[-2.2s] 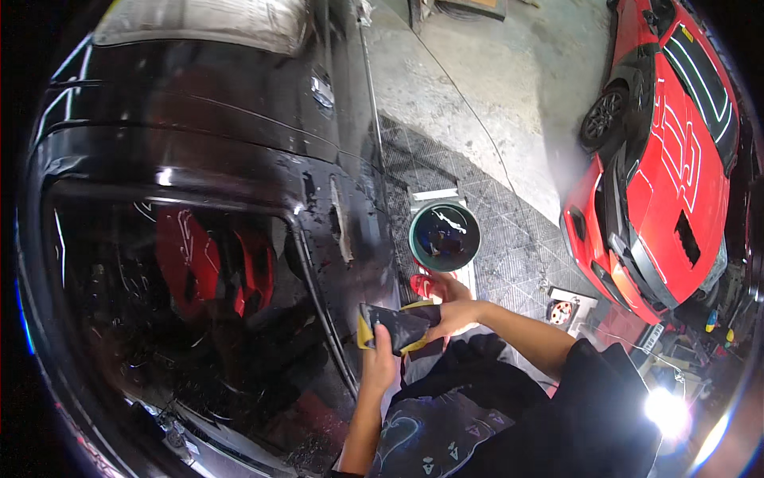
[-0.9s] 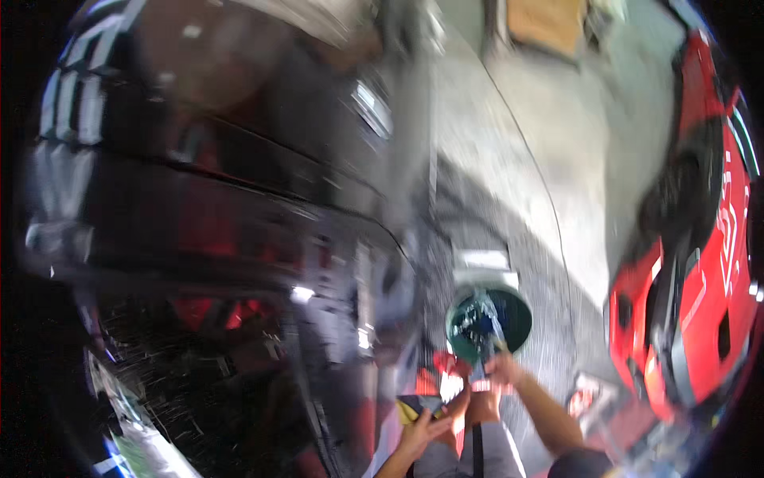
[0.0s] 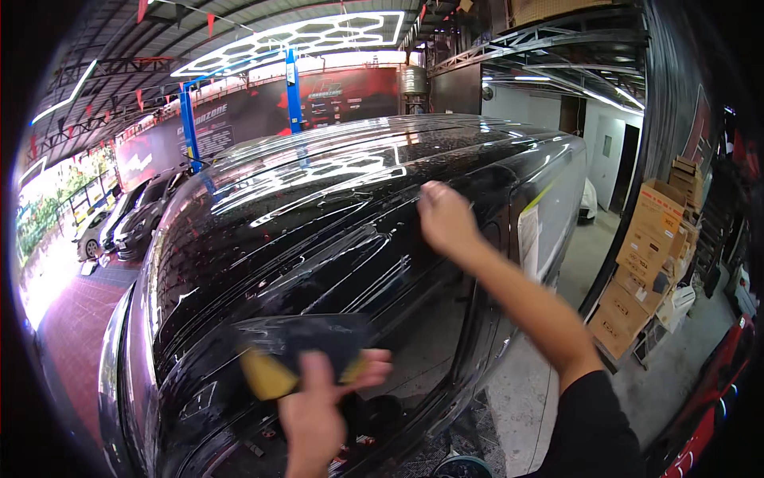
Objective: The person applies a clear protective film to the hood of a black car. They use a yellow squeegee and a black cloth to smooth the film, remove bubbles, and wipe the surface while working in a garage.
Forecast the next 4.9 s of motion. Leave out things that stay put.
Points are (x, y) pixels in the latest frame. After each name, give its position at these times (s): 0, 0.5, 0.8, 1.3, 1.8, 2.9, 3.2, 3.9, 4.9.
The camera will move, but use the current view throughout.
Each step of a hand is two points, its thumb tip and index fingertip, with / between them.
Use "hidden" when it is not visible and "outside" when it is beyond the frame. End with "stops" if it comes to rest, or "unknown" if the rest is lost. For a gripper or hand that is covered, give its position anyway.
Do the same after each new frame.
curled black sandpaper sheet with yellow backing: (301, 354) (131, 402) (139, 386) (153, 370) (156, 355) hidden hidden hidden hidden
folded dark gray sandpaper piece: (425, 203) (458, 214) (368, 284) (439, 207) (464, 173) (451, 175) (448, 177) (480, 158) (457, 180)
left hand: (299, 347)/(360, 346) (149, 396)/(151, 385) (161, 396)/(155, 401) (169, 385)/(161, 397) (166, 380)/(159, 393) (169, 387)/(135, 394) (159, 386)/(135, 383) (150, 394)/(126, 381) (159, 383)/(133, 362)
right hand: (421, 199)/(425, 191) (463, 225)/(460, 192) (391, 293)/(364, 248) (431, 210)/(429, 201) (462, 179)/(469, 176) (447, 183)/(457, 175) (442, 182)/(472, 178) (472, 176)/(485, 179) (452, 183)/(478, 181)

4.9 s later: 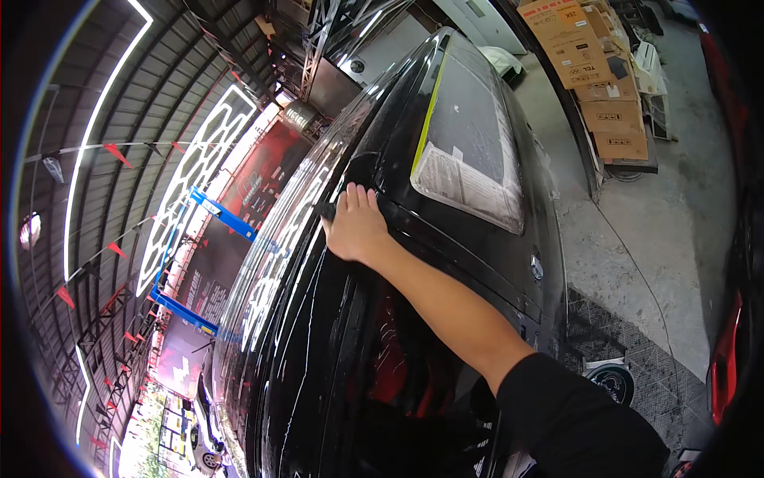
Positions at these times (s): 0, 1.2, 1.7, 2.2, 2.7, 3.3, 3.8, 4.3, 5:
folded dark gray sandpaper piece: (330, 212) (343, 217) (321, 230) (298, 398) (314, 462) outside (304, 473) (285, 449) outside
right hand: (326, 220)/(348, 190) (329, 235)/(365, 209) (324, 233)/(348, 210) (318, 405)/(301, 352) (334, 447)/(299, 419) outside (313, 463)/(279, 456) (298, 444)/(270, 437) (298, 476)/outside

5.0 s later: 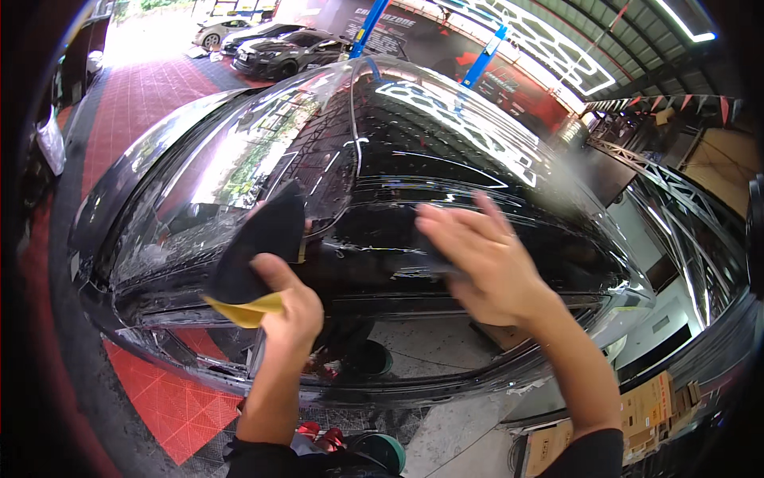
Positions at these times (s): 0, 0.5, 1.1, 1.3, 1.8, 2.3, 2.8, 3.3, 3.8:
curled black sandpaper sheet with yellow backing: (257, 255) (246, 267) (254, 268) (266, 270) (234, 267) (199, 289) (199, 290) (212, 283) (219, 291)
folded dark gray sandpaper piece: (439, 255) (446, 275) (425, 263) (558, 262) (616, 275) (602, 273) (479, 325) (416, 313) (406, 341)
left hand: (248, 250)/(276, 219) (254, 254)/(257, 229) (258, 259)/(255, 229) (259, 260)/(263, 230) (225, 272)/(240, 241) (207, 291)/(212, 261) (203, 287)/(226, 260) (213, 287)/(231, 254) (221, 286)/(228, 256)
right hand: (460, 274)/(435, 217) (458, 277)/(420, 225) (421, 260)/(395, 222) (531, 259)/(520, 226) (594, 267)/(597, 254) (581, 266)/(584, 258) (491, 313)/(487, 270) (448, 304)/(420, 257) (429, 323)/(385, 287)

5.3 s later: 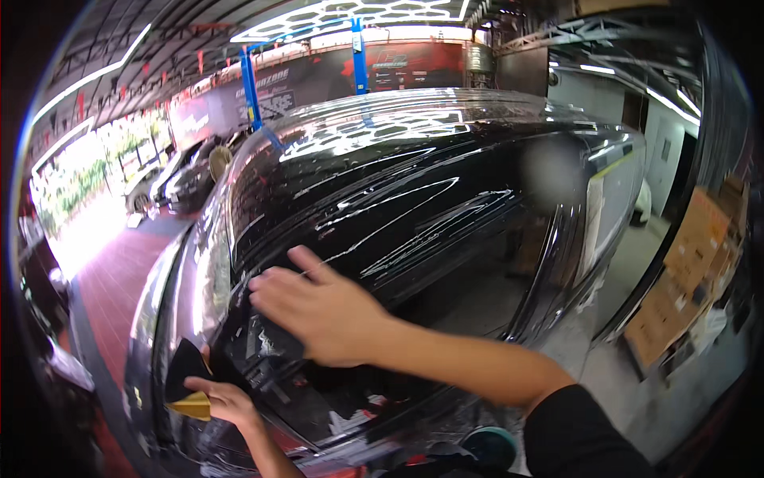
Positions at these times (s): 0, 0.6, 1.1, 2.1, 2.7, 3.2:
curled black sandpaper sheet with yellow backing: (189, 378) (170, 354) hidden hidden hidden hidden
folded dark gray sandpaper piece: (279, 335) (399, 220) (392, 211) (570, 219) (572, 204) (575, 208)
left hand: (194, 380)/(179, 375) (192, 376)/(177, 367) (181, 362)/(161, 365) (202, 278)/(181, 255) (190, 263)/(171, 228) (186, 262)/(160, 244)
right hand: (308, 330)/(274, 291) (429, 241)/(429, 196) (399, 226)/(407, 186) (565, 210)/(572, 193) stops

